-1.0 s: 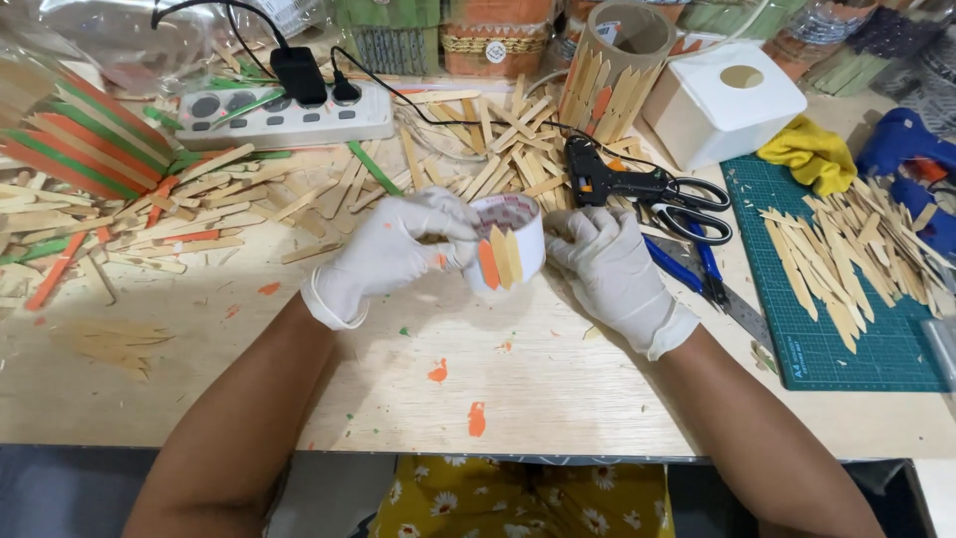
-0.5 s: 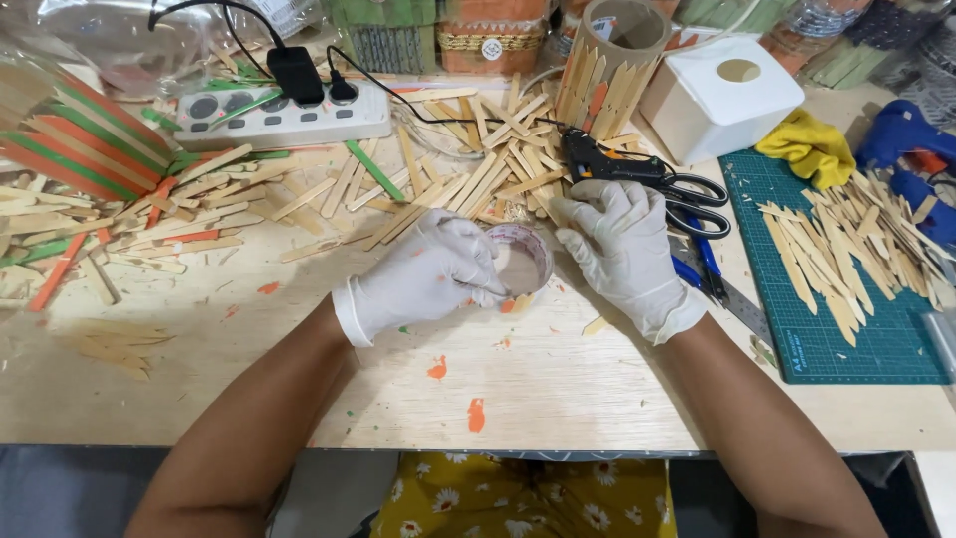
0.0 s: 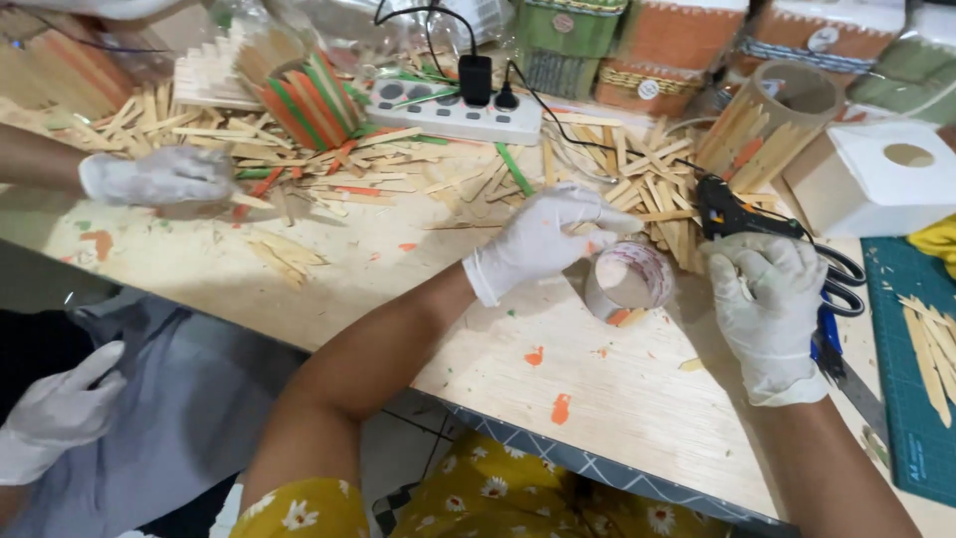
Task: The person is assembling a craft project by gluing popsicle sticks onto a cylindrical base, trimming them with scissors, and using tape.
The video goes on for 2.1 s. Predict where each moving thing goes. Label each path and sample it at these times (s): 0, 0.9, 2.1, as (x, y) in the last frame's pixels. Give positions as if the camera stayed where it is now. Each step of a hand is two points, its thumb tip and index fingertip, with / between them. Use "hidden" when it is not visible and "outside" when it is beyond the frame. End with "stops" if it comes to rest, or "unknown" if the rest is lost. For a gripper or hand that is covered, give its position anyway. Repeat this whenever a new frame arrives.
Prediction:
green popsicle stick: (514, 169) (530, 192) hidden
left hand: (614, 236)/(636, 227) (513, 183)/(532, 185) (561, 195)/(566, 161)
right hand: (715, 255)/(715, 251) (713, 257)/(728, 266) (707, 261)/(718, 267)

